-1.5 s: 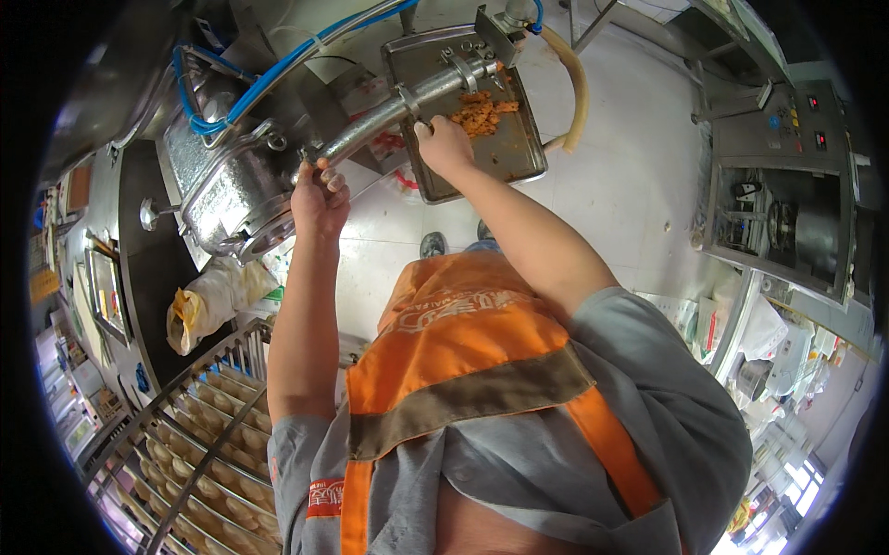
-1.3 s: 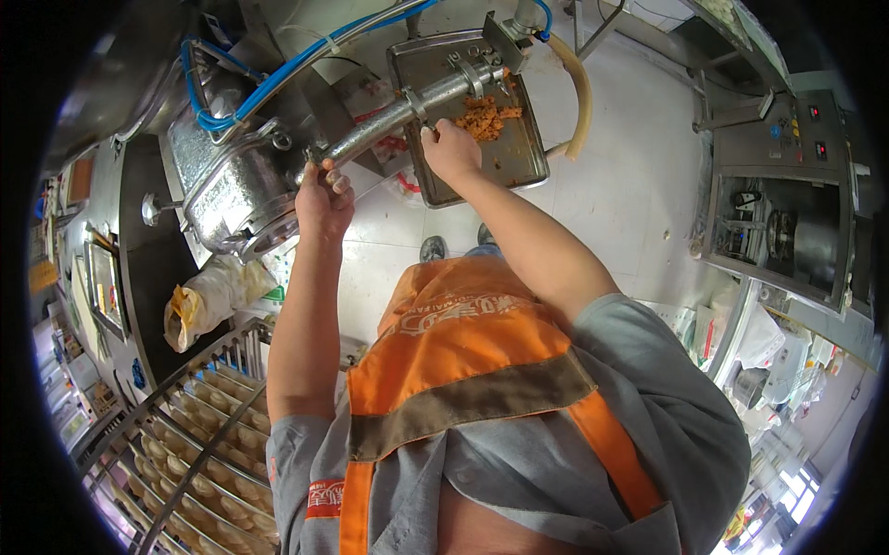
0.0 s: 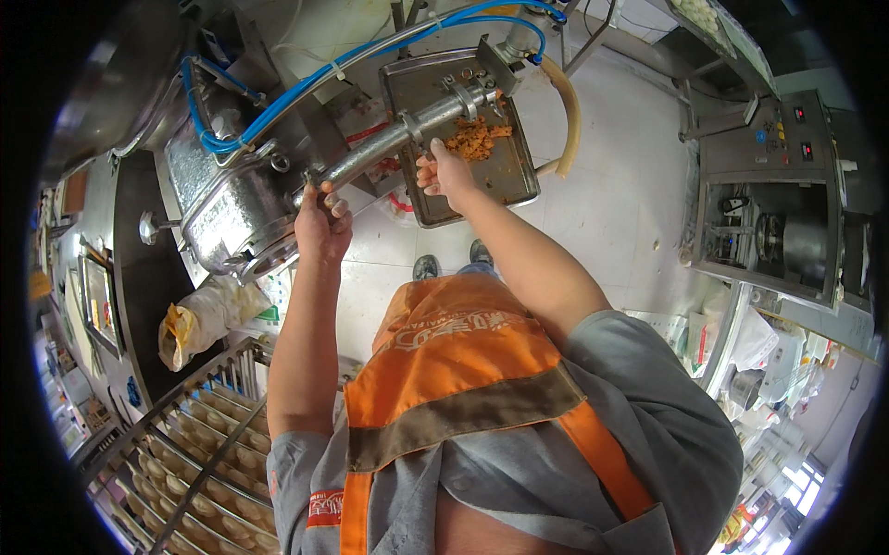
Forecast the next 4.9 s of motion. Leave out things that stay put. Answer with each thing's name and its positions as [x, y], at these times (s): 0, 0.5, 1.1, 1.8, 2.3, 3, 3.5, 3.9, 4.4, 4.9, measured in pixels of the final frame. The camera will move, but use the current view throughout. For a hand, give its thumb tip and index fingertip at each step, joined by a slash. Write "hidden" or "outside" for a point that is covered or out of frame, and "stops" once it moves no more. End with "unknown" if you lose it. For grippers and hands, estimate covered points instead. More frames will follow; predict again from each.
steel pipe clamp with wing nut: [413, 128] [416, 126] [439, 115] hidden hidden [410, 137] [399, 138] [393, 137] [399, 132] [392, 111]
left hand: [307, 184]/[327, 187] [309, 186]/[330, 185] [331, 199]/[366, 211] [438, 134]/[409, 100] [426, 119]/[414, 125] [414, 112]/[413, 124] [404, 112]/[407, 124] [397, 114]/[400, 119] [393, 104]/[395, 111] [383, 94]/[391, 98]
right hand: [427, 146]/[422, 164] [428, 148]/[435, 159] [444, 140]/[450, 147] [432, 145]/[434, 155] [430, 148]/[422, 162] [426, 165]/[434, 162] [421, 167]/[417, 169] [419, 150]/[412, 149] [433, 104]/[425, 104] [437, 104]/[432, 104]

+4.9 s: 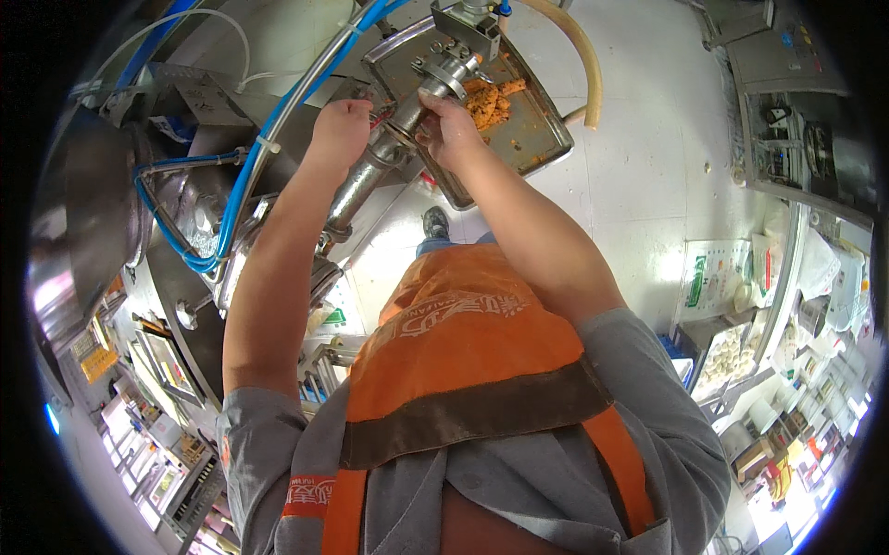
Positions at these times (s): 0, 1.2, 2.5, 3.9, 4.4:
steel pipe clamp with wing nut: [375, 119] [229, 370] [249, 294] hidden hidden
steel filling nozzle assembly with blue air hoses: [442, 79] [468, 55] [468, 55] [442, 90] [446, 88]
left hand: [357, 107]/[370, 105] [216, 379]/[214, 368] [238, 306]/[232, 299] [407, 80]/[414, 88] [413, 75]/[431, 87]
right hand: [423, 93]/[419, 94] [571, 166]/[569, 168] [559, 268]/[569, 256] [450, 68]/[440, 75] [450, 70]/[448, 78]

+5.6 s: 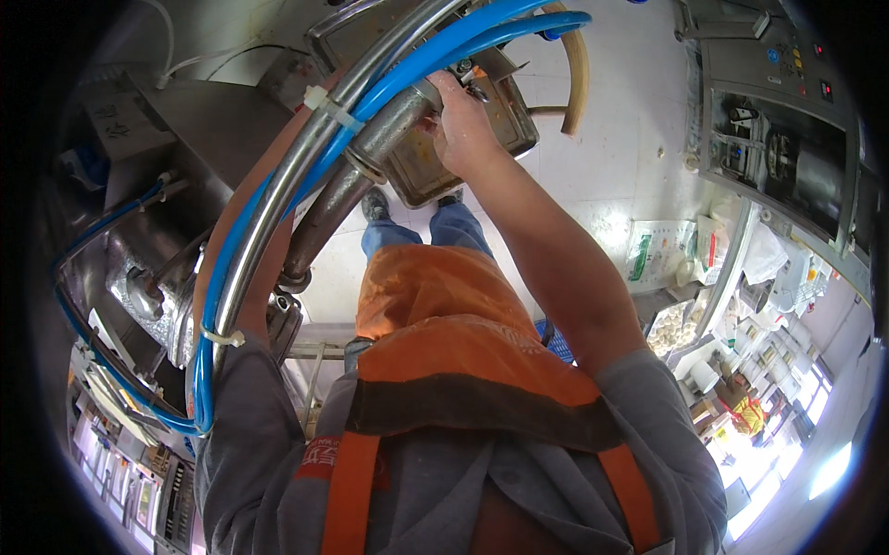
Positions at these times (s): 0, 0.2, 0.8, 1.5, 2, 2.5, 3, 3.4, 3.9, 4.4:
left hand: [374, 65]/[386, 71] [370, 65]/[393, 64] [392, 54]/[406, 69] [362, 70]/[386, 67] [368, 60]/[390, 67] [374, 75]/[385, 64] [378, 64]/[391, 73] [372, 66]/[390, 66] [385, 59]/[390, 82] [420, 130]/[401, 128]

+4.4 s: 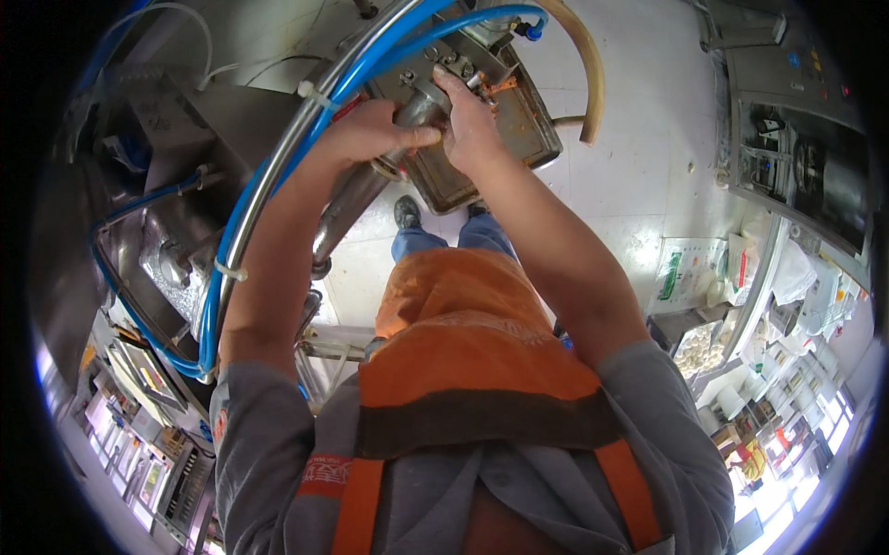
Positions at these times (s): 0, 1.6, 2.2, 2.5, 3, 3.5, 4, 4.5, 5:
steel filling nozzle assembly with blue air hoses: [432, 94] [416, 56] [411, 51] [417, 54] [420, 52] [420, 55] [419, 52] stops
pale yellow rubber gasket ring: hidden hidden hidden hidden hidden [382, 279] [194, 438] [173, 305] [180, 293]
left hand: [435, 134]/[420, 134] [378, 190]/[378, 188] [391, 180]/[386, 176] [377, 179]/[380, 172] [380, 167]/[384, 161] [338, 294]/[335, 285] [206, 420]/[208, 411] [184, 290]/[189, 290] [145, 350]/[137, 344]
right hand: [443, 72]/[432, 73] [419, 25]/[410, 33] [400, 34]/[397, 46] [406, 33]/[400, 43] [413, 35]/[406, 49] [424, 37]/[410, 48] [469, 25]/[443, 38] [556, 99]/[544, 111] [523, 116]/[505, 119]

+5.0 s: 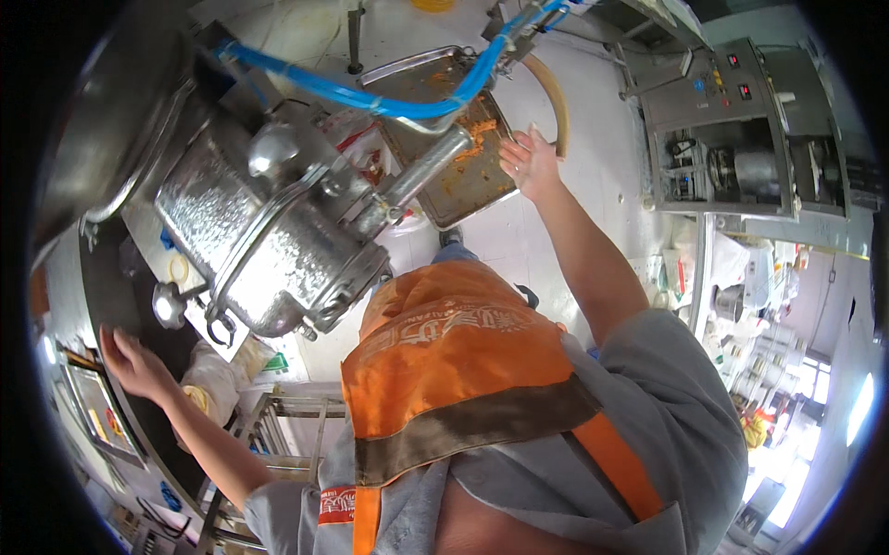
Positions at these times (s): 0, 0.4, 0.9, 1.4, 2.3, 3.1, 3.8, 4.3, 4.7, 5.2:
steel filling nozzle assembly with blue air hoses: [489, 64] [489, 64] [469, 79] [462, 90] [468, 90] [468, 92] [427, 82] [430, 84] [436, 84] [437, 88]
left hand: [119, 329]/[107, 322] [374, 234]/[375, 208] [432, 85]/[423, 71] [428, 96]/[432, 91] [433, 80]/[440, 88] [432, 87]/[432, 82] [383, 95]/[384, 106] [385, 88]/[390, 100] [381, 92]/[384, 102] [384, 90]/[383, 98]
right hand: [533, 127]/[513, 135] [495, 83]/[477, 93] [475, 69]/[459, 76] [470, 82]/[460, 83] [475, 81]/[465, 83] [462, 90]/[452, 96] [450, 79]/[439, 91] [452, 84]/[443, 93] [471, 77]/[460, 89] [454, 81]/[442, 94]

